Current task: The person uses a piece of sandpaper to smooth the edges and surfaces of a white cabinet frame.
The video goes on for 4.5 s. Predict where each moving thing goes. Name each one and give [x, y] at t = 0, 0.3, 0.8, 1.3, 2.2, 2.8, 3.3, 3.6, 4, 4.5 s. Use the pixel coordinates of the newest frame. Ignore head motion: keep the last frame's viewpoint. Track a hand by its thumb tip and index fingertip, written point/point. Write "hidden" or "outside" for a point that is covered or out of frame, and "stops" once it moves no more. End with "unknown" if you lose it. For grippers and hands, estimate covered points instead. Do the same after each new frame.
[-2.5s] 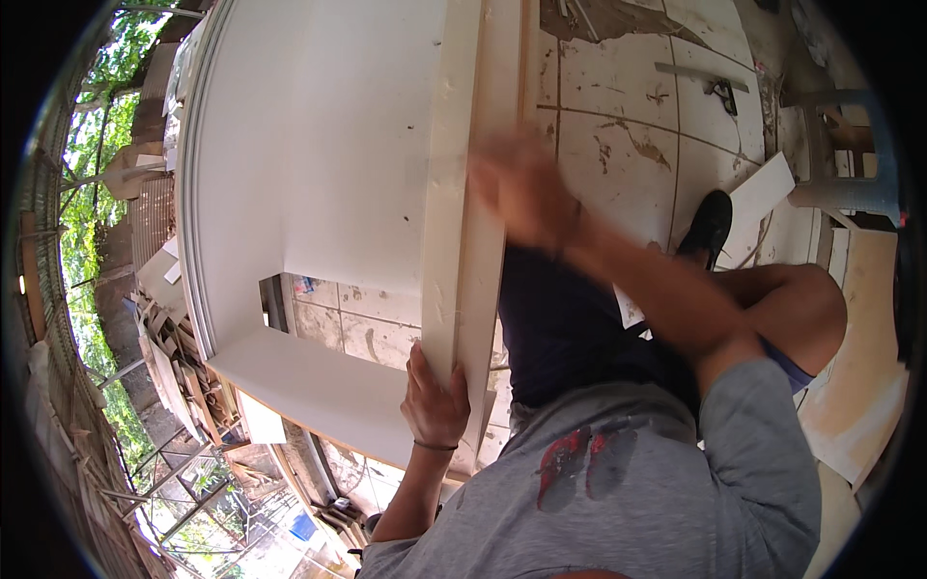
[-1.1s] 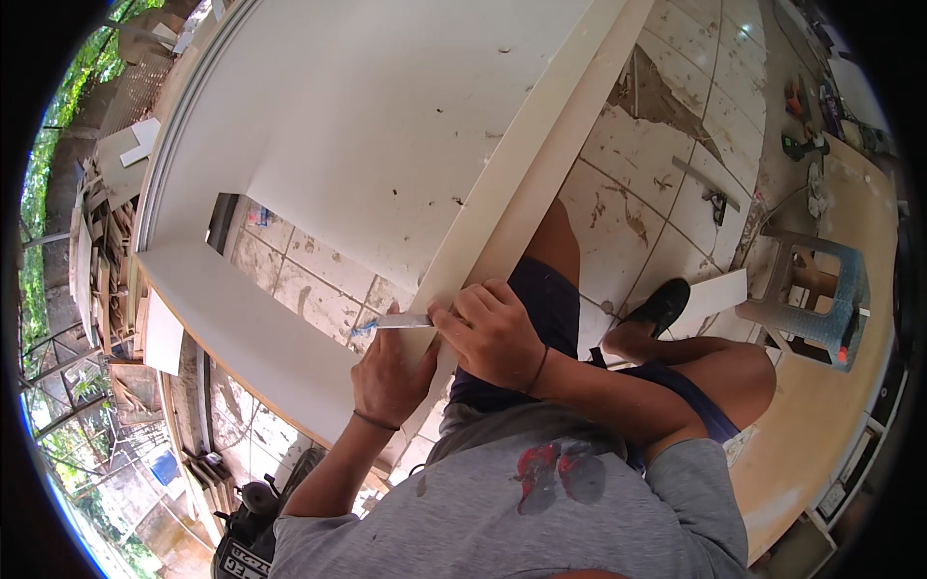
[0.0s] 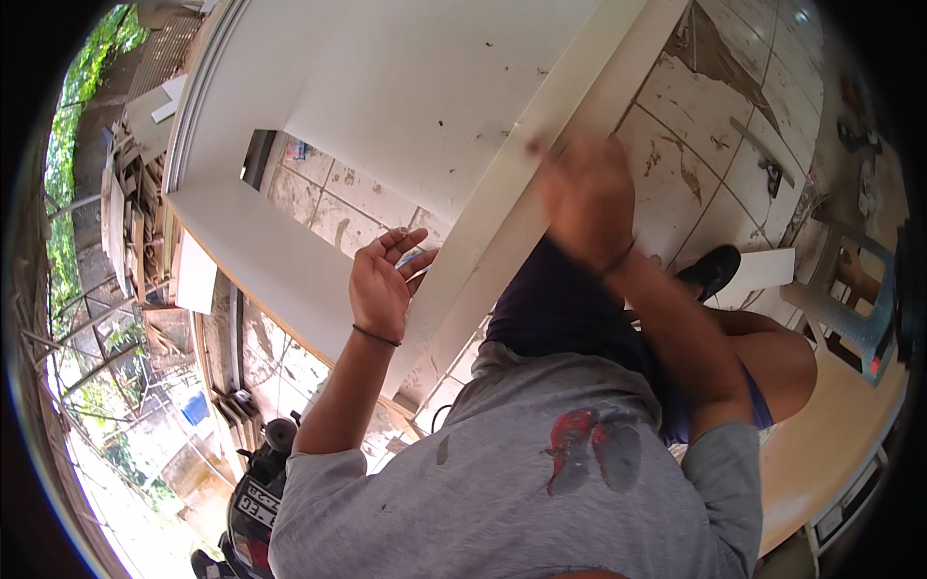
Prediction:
flat metal scraper blade: hidden hidden [429, 294] [425, 273] [796, 124] [778, 109] [739, 24] hidden outside outside
left hand: [373, 240]/[405, 232] [380, 241]/[411, 231] [382, 237]/[412, 229] [379, 232]/[407, 225] outside [593, 4]/outside [608, 28]/outside [630, 37]/[594, 4] [626, 36]/[592, 1] [561, 115]/[532, 75]
right hand: [550, 172]/[530, 140] [557, 169]/[536, 142] [477, 287]/[462, 269] [471, 271]/[463, 252] [806, 169]/[799, 149] [782, 122]/[771, 105] [748, 51]/[739, 37] outside outside outside

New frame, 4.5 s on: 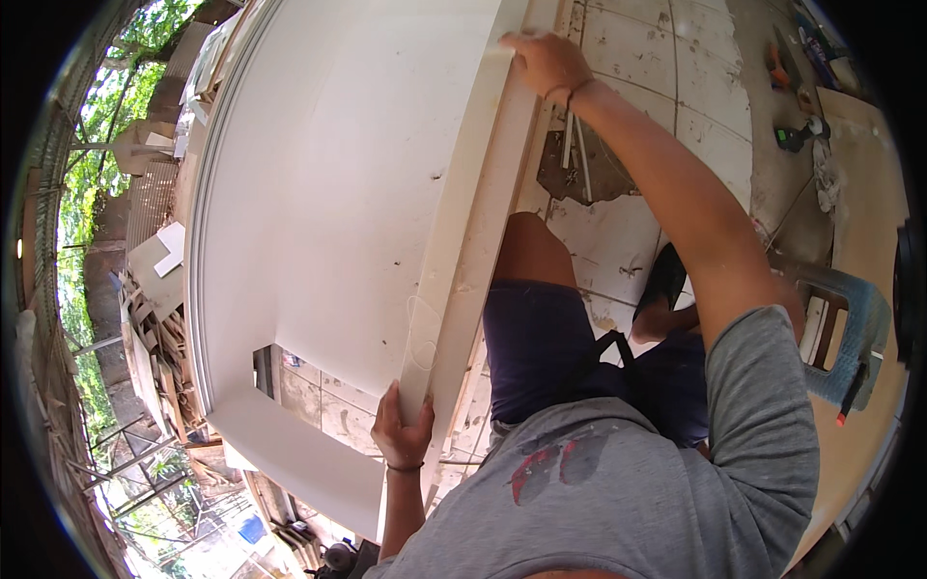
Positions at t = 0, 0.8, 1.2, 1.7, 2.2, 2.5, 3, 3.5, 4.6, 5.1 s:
flat metal scraper blade: [500, 46] [443, 203] [484, 78] [421, 250] [395, 376] [395, 379] [396, 384] [397, 389] [428, 290] hidden
left hand: [428, 397]/[400, 377] [424, 393]/[403, 378] [423, 388]/[402, 373] [423, 388]/[397, 376] [408, 400]/[401, 376] [423, 437]/[394, 410] [425, 452]/[397, 434] stops
right hand: [522, 54]/[503, 38] [471, 218]/[459, 205] [510, 101]/[493, 85] [450, 261]/[439, 245] [432, 376]/[424, 369] [508, 119]/[504, 113] [470, 252]/[464, 237] [435, 374]/[426, 367] [457, 298]/[456, 295] [493, 164]/[489, 155]

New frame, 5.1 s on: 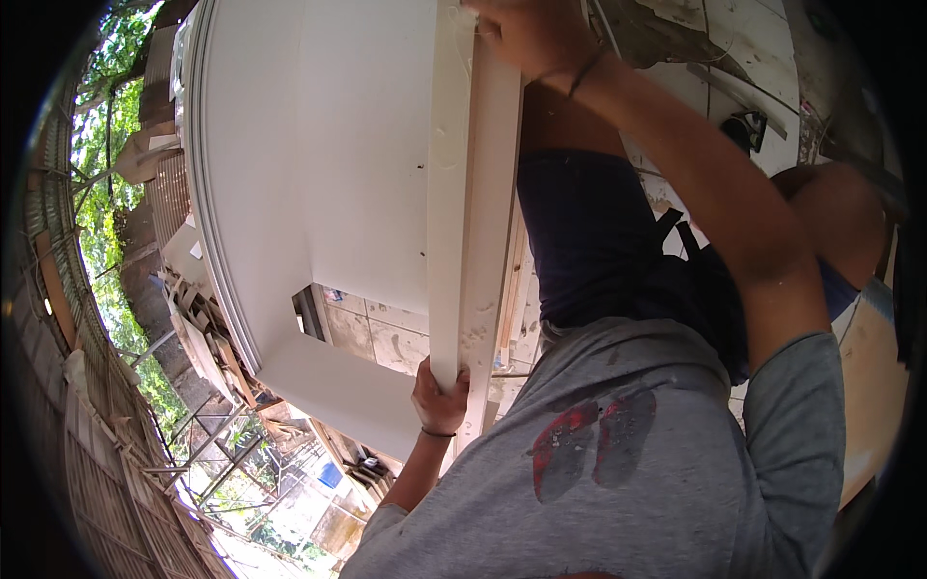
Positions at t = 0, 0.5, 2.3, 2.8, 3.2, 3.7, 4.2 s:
flat metal scraper blade: hidden hidden [446, 279] [457, 325] [459, 36] [518, 193] [727, 74]
left hand: [470, 368]/[439, 354] [469, 369]/[441, 352] [479, 365]/[450, 351] [478, 369]/[449, 353] [477, 369]/[447, 349] [474, 361]/[433, 341] [472, 72]/[465, 64]
right hand: [491, 21]/[483, 13] outside [488, 239]/[448, 229] [486, 270]/[457, 263] [495, 52]/[467, 41] [552, 202]/[530, 187] [725, 115]/[712, 85]

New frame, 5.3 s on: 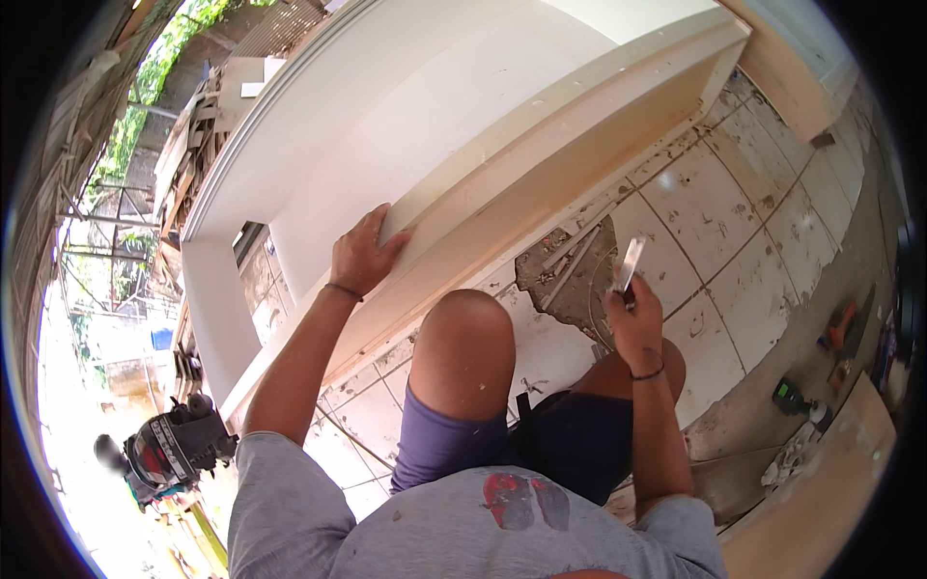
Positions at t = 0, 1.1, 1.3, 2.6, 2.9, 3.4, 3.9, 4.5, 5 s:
flat metal scraper blade: [629, 266] [434, 187] [620, 47] [541, 117] [506, 139] [618, 59] [405, 212] [350, 254] [542, 112]
left hand: [404, 232]/[387, 206] [405, 240]/[391, 211] [408, 240]/[398, 206] [337, 248]/[344, 245] [334, 241]/[331, 232] [337, 246]/[330, 229] stops
right hand: [615, 293]/[616, 273] [477, 188]/[459, 167] [624, 83]/[617, 61] [542, 144]/[537, 124] [516, 164]/[512, 137] [617, 89]/[616, 70] [450, 207]/[437, 196] [398, 252]/[387, 242] [551, 133]/[544, 114]

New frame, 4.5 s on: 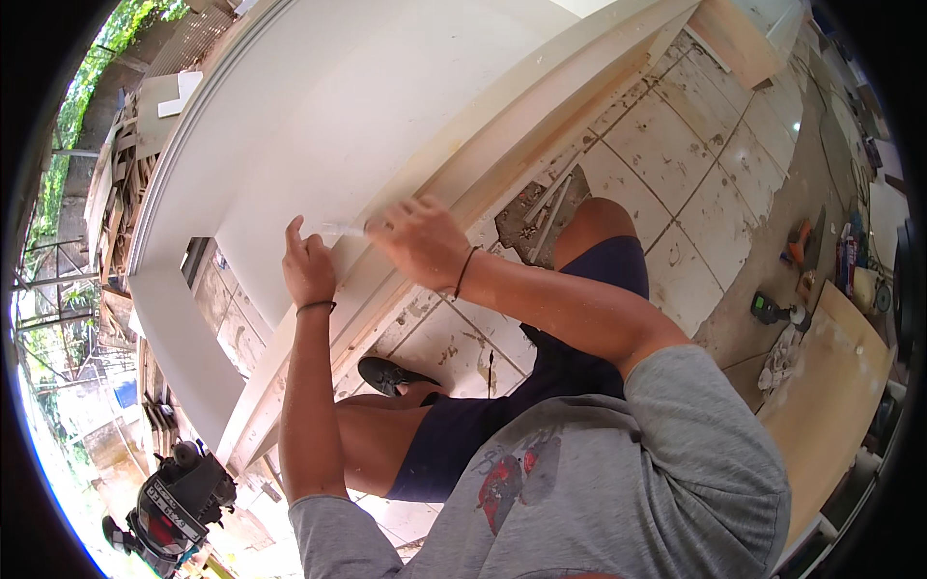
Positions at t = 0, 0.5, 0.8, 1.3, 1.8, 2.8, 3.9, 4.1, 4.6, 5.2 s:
flat metal scraper blade: [345, 230] [531, 67] [445, 134] [392, 172] [432, 141] [518, 76] [517, 154] [626, 177] [604, 204] [587, 212]
left hand: [314, 238]/[302, 217] [319, 233]/[305, 212] [310, 237]/[300, 216] [310, 234]/[303, 212] [313, 227]/[305, 208] [323, 233]/[315, 208] [348, 245]/[337, 233] [389, 221]/[370, 209] [476, 127]/[464, 131] [463, 134]/[438, 110]
right hand: [400, 219]/[386, 210] [541, 86]/[532, 69] [468, 146]/[456, 134] [426, 188]/[414, 172] [452, 167]/[441, 149] [520, 106]/[518, 91] [517, 186]/[513, 172] [602, 199]/[602, 186] [587, 226]/[586, 212] [582, 233]/[575, 228]

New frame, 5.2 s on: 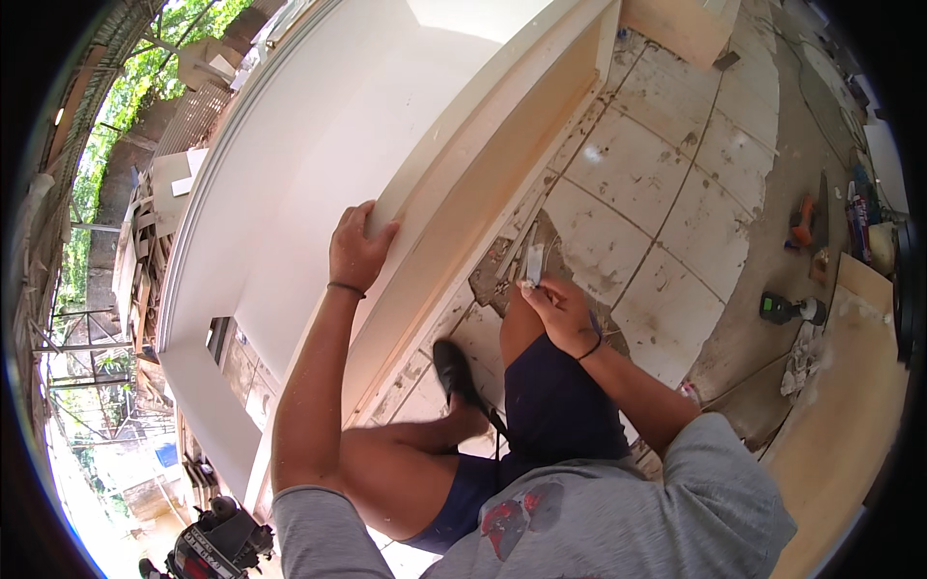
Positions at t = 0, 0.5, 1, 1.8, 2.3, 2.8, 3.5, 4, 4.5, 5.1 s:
flat metal scraper blade: [533, 266] [685, 296] [736, 318] [617, 69] [563, 13] [421, 156] [431, 138] [466, 95] [558, 9] [543, 30]
left hand: [394, 222]/[371, 202] [412, 202]/[381, 173] [520, 101]/[503, 67] [443, 175]/[437, 144] [399, 269]/[380, 229] [392, 260]/[376, 226] stops
right hand: [529, 290]/[524, 285] [667, 307]/[665, 297] [712, 324]/[718, 314] [624, 86]/[617, 73] [577, 30]/[572, 22] [462, 158]/[454, 150] [472, 135]/[470, 134] [501, 108]/[497, 103] [569, 32]/[567, 28] [550, 51]/[549, 49]

